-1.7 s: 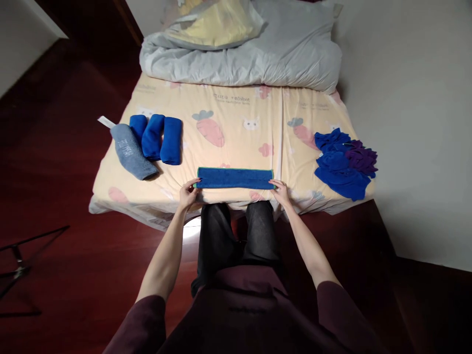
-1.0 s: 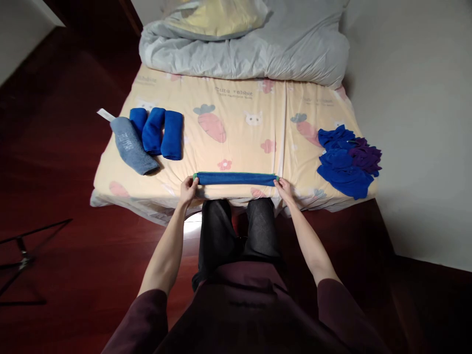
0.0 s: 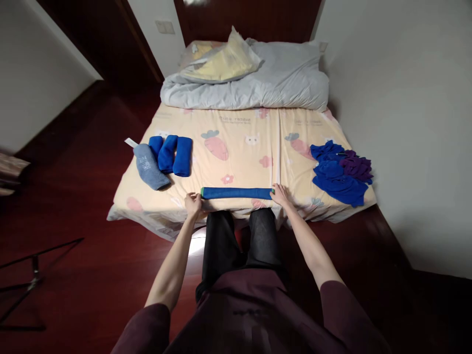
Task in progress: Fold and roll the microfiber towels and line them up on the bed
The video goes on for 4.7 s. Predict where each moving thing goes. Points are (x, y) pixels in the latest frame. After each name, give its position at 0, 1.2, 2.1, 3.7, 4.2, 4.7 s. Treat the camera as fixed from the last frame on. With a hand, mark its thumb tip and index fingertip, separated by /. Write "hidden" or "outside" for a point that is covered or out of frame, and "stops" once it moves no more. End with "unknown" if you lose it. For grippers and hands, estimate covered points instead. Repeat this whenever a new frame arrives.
blue towel with green trim: (237, 193) (239, 183) (175, 154) (168, 156) (178, 165) hidden
left hand: (201, 196)/(198, 196) (221, 168)/(219, 171) unknown
right hand: (269, 190)/(269, 186) (247, 194)/(248, 185) (157, 172)/(163, 165) (155, 173)/(161, 162) (168, 172)/(180, 160) unknown

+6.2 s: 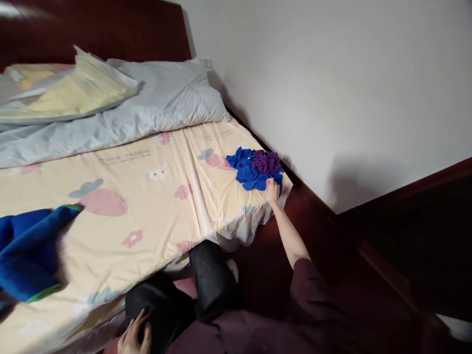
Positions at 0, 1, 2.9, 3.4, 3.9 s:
plain blue microfiber towel: (261, 180) outside (113, 349) (98, 320) (152, 288)
right hand: (269, 184)/(266, 182) outside (232, 232)/(233, 230) (247, 225)/(248, 220) (243, 192)/(247, 192)

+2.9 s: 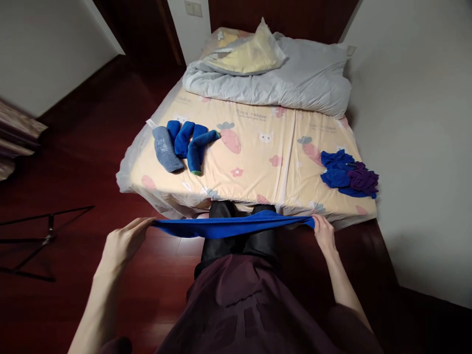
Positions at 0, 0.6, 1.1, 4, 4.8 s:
blue towel with green trim: (197, 148) (197, 148) (197, 148) hidden (205, 144)
plain blue microfiber towel: (232, 227) (244, 207) (262, 212) (256, 180) (255, 177)
left hand: (144, 226)/(157, 219) (150, 215)/(169, 205) (185, 164)/(191, 165) unknown
right hand: (316, 217)/(311, 216) (344, 221)/(340, 218) (350, 193)/(349, 195) (286, 193)/(289, 186) (304, 174)/(303, 171)

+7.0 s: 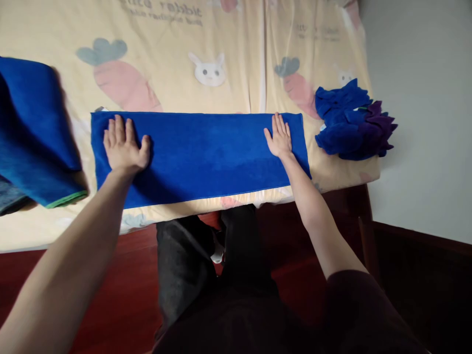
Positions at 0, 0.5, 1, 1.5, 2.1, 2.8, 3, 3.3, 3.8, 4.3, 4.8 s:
plain blue microfiber towel: (206, 155) (202, 155) (205, 153) (203, 153) (201, 153) (219, 156) stops
left hand: (149, 137)/(128, 119) (124, 132)/(96, 115) (217, 159)/(215, 144) (188, 169)/(179, 152) (139, 185)/(117, 166) (130, 180)/(106, 169) (127, 184)/(104, 172) (125, 217)/(104, 200) (184, 258)/(175, 239) (200, 256)/(194, 242) (235, 213)/(233, 206)
right hand: (267, 130)/(272, 114) (288, 123)/(298, 115) (206, 162)/(205, 145) (239, 161)/(247, 146) (287, 159)/(297, 150) (295, 160)/(301, 147) (295, 159)/(300, 147) (301, 171)/(305, 159) (251, 240)/(242, 228) (244, 241)/(235, 241) (241, 204)/(239, 207)

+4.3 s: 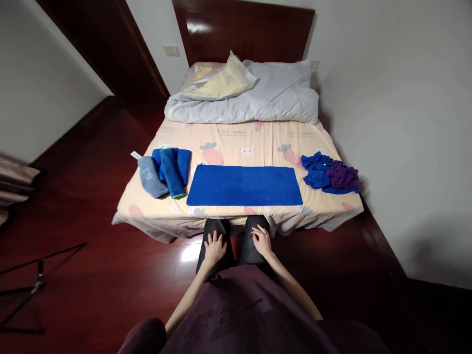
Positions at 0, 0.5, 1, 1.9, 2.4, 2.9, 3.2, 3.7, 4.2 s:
plain blue microfiber towel: (244, 186) (244, 186) (241, 187) (239, 188) (241, 185) (244, 178) (244, 171) (250, 159) (266, 176)
left hand: (225, 243)/(223, 236) (251, 212)/(250, 211) (247, 210)/(246, 207) (246, 205)/(247, 202) (247, 206)/(247, 204) (240, 197)/(240, 203) (215, 171)/(215, 177) (204, 116)/(194, 120) (217, 153)/(208, 149)
right hand: (254, 236)/(248, 236) (255, 208)/(253, 211) (247, 168)/(245, 166) (248, 165)/(246, 166) (248, 159)/(246, 159) (253, 145)/(251, 145) (269, 129)/(268, 130) (299, 133)/(300, 128) (316, 171)/(314, 164)

